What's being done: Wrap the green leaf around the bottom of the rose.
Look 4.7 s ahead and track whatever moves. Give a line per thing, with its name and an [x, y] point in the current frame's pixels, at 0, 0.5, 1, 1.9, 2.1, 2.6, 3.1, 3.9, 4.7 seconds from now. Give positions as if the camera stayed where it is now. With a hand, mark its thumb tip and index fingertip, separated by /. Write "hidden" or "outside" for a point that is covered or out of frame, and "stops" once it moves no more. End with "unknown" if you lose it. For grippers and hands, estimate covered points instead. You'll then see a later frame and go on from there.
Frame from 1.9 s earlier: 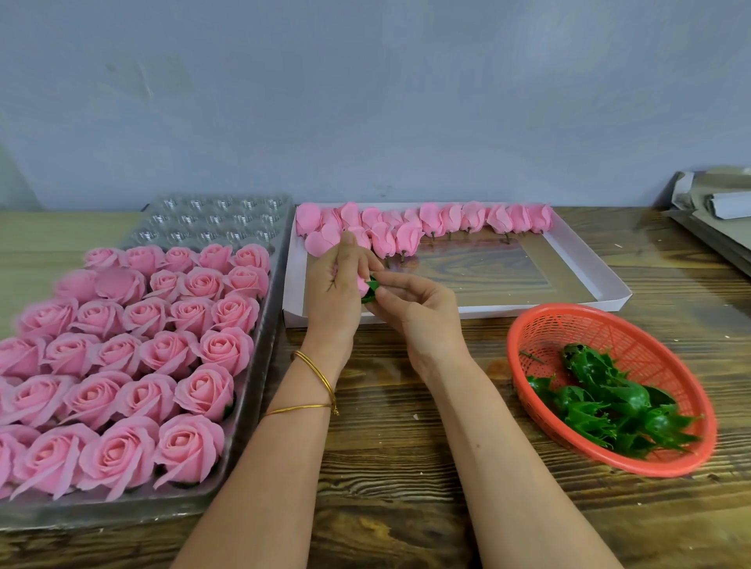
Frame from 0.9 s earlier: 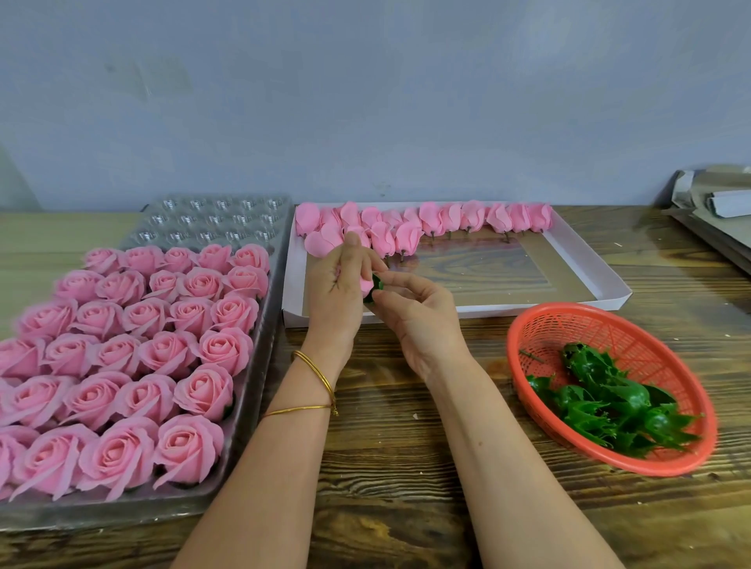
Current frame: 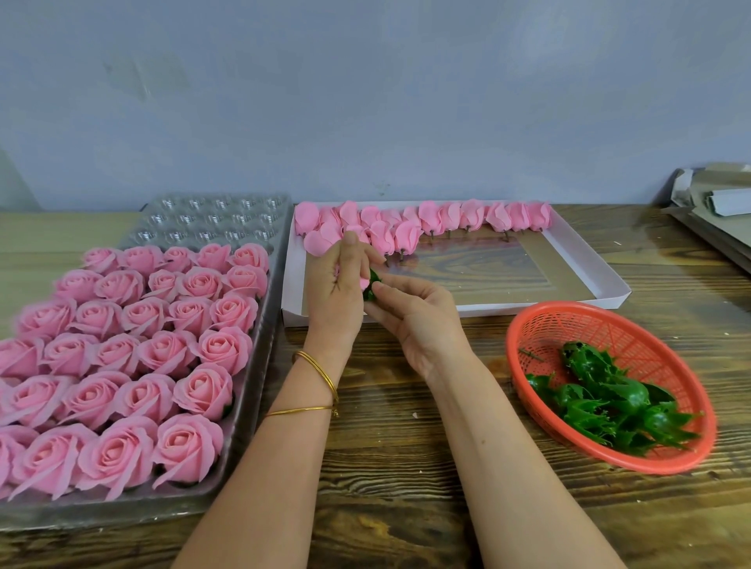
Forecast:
left hand: [346, 231]/[379, 267] [344, 232]/[367, 272] [341, 233]/[365, 272] [342, 230]/[370, 271] [341, 232]/[367, 271] [341, 232]/[357, 273] [338, 229]/[356, 270] [344, 229]/[384, 250] [350, 233]/[371, 272]
right hand: [373, 291]/[367, 284] [371, 299]/[369, 278] [363, 300]/[368, 279] [364, 295]/[370, 275] [359, 298]/[366, 278] [377, 296]/[364, 279] [366, 293]/[364, 278] [363, 301]/[362, 281] [374, 293]/[362, 280]

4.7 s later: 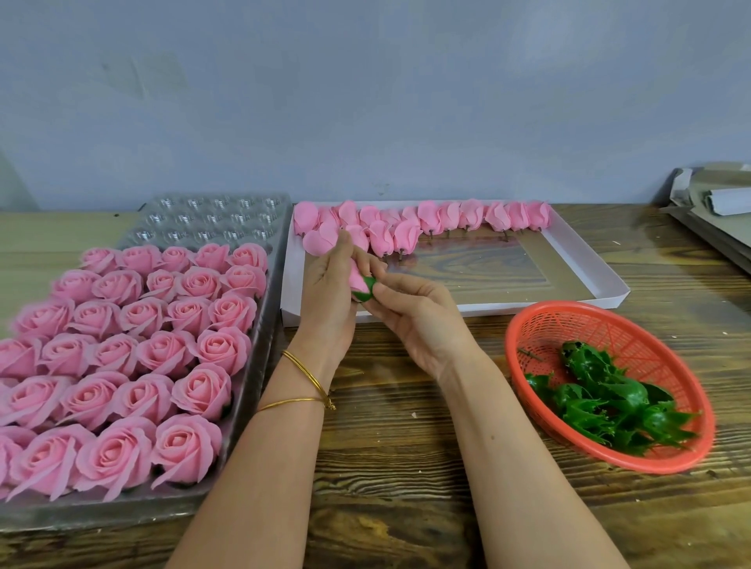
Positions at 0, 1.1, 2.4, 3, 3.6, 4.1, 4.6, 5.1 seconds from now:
pink rose: [357, 279] [364, 282] [360, 268] [372, 272] [392, 292] [397, 285] [392, 281] [391, 282]
left hand: [349, 233]/[370, 272] [363, 238]/[398, 259] [402, 257]/[410, 259] [403, 263]/[405, 277] [412, 293]/[426, 297] [402, 283]/[410, 292] [400, 276]/[409, 283] [401, 280]/[407, 299]
right hand: [373, 292]/[361, 280] [360, 304]/[361, 276] [368, 301]/[388, 270] [397, 264]/[390, 260] [386, 255]/[375, 265] [368, 271]/[362, 264] [367, 269]/[362, 256] [364, 283]/[363, 278]

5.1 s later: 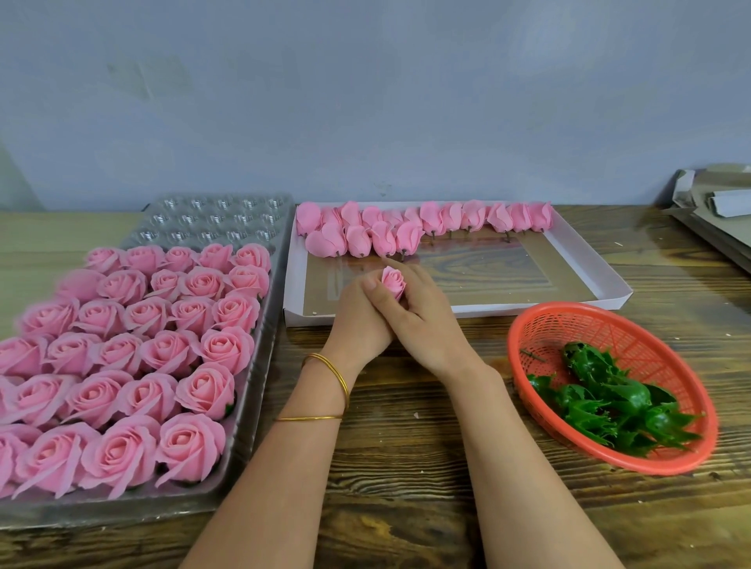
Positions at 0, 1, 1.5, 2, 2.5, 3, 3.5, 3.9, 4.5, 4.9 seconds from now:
pink rose: [393, 283] [390, 284] [391, 282] [403, 290] [401, 299] [406, 289] [404, 287] [404, 286] [414, 300] [410, 301]
left hand: [404, 281]/[409, 300] [412, 283]/[420, 288] [416, 277]/[420, 276] [428, 294]/[428, 280] [417, 297]/[422, 296] [415, 282]/[424, 298] [414, 286]/[422, 300] [415, 292]/[424, 300] [443, 320]/[440, 316] [441, 326]/[437, 313]
right hand: [367, 283]/[365, 278] [394, 254]/[376, 277] [406, 259]/[379, 257] [415, 266]/[400, 269] [400, 255]/[390, 281] [378, 266]/[375, 267] [364, 286]/[372, 266] [369, 300]/[373, 271] [416, 265]/[398, 270] [404, 261]/[376, 285]

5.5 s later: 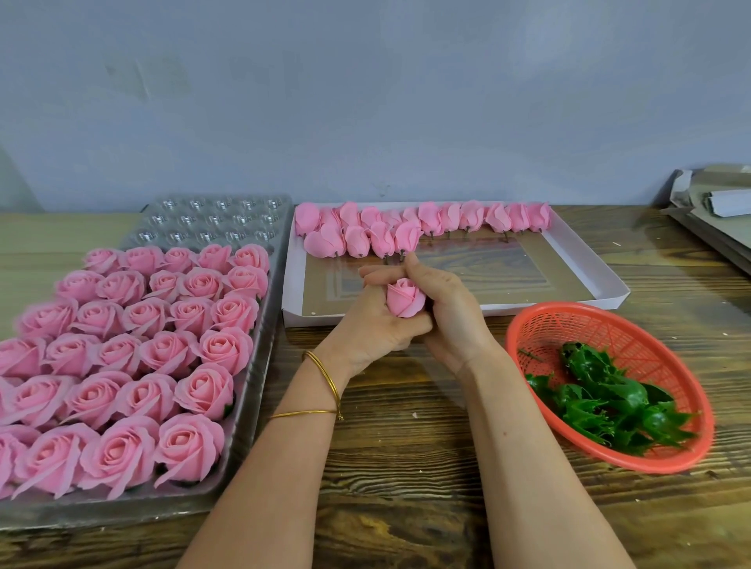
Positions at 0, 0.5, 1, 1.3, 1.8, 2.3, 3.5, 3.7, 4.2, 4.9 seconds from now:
left hand: [433, 323]/[430, 307] [430, 322]/[426, 316] [434, 315]/[436, 306] [431, 308]/[435, 309] [416, 305]/[424, 318] [413, 294]/[424, 300] [438, 312]/[434, 293] [437, 316]/[437, 290] [439, 306]/[441, 278] [429, 310]/[427, 302]
right hand: [402, 254]/[369, 276] [400, 269]/[375, 276] [412, 271]/[398, 273] [422, 239]/[396, 261] [392, 258]/[389, 294] [369, 275]/[367, 273] [404, 269]/[390, 278] [404, 268]/[383, 285] [399, 258]/[374, 279] [400, 271]/[379, 275]

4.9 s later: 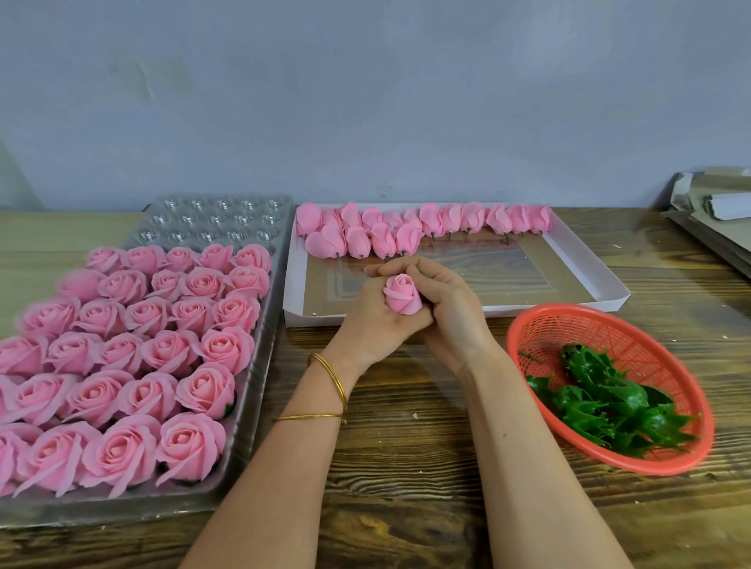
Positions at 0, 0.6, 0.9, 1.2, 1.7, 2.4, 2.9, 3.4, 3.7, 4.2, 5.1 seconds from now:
pink rose: [401, 294] [392, 297] [400, 287] [395, 286] [388, 285] [389, 294] [395, 286] [401, 287] [399, 286] [390, 283] [359, 267]
left hand: [430, 311]/[428, 303] [400, 299]/[419, 309] [405, 284]/[417, 299] [402, 277]/[406, 291] [400, 270]/[404, 284] [411, 292]/[417, 303] [406, 288]/[415, 295] [410, 288]/[422, 306] [406, 284]/[415, 296] [399, 286]/[401, 298] [402, 269]/[385, 262]
right hand: [401, 272]/[380, 276] [387, 261]/[388, 280] [380, 268]/[374, 271] [370, 272]/[369, 264] [366, 279]/[364, 269] [381, 272]/[376, 253] [365, 299]/[369, 266] [374, 278]/[369, 265] [371, 275]/[360, 263] [367, 277]/[358, 269] [371, 298]/[356, 279]

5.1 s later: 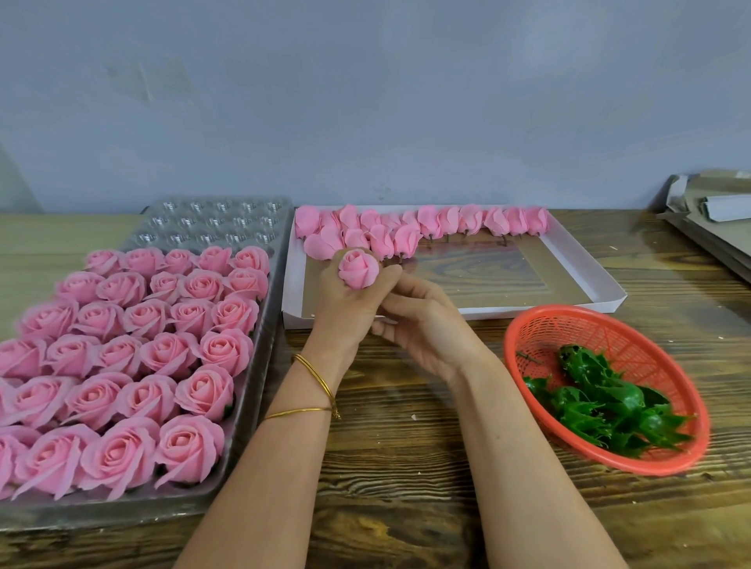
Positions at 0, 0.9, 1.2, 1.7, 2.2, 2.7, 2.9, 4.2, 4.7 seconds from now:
pink rose: [358, 269] [374, 275] [374, 274] [384, 262] [374, 277] [376, 286] [377, 287] [366, 283] [349, 213]
green leaf calyx: hidden hidden hidden [383, 287] [401, 290] hidden hidden hidden hidden
left hand: [400, 271]/[383, 264] [415, 287]/[394, 270] [414, 282]/[396, 269] [420, 277]/[388, 234] [398, 261]/[394, 236] [391, 270]/[398, 273] [391, 272]/[398, 268] [373, 273]/[379, 283] [353, 200]/[361, 215]
right hand: [370, 300]/[354, 280] [375, 307]/[371, 293] [375, 303]/[361, 274] [385, 294]/[371, 267] [390, 299]/[375, 275] [390, 306]/[375, 288] [390, 305]/[381, 276] [375, 303]/[378, 285] [382, 293]/[387, 280]

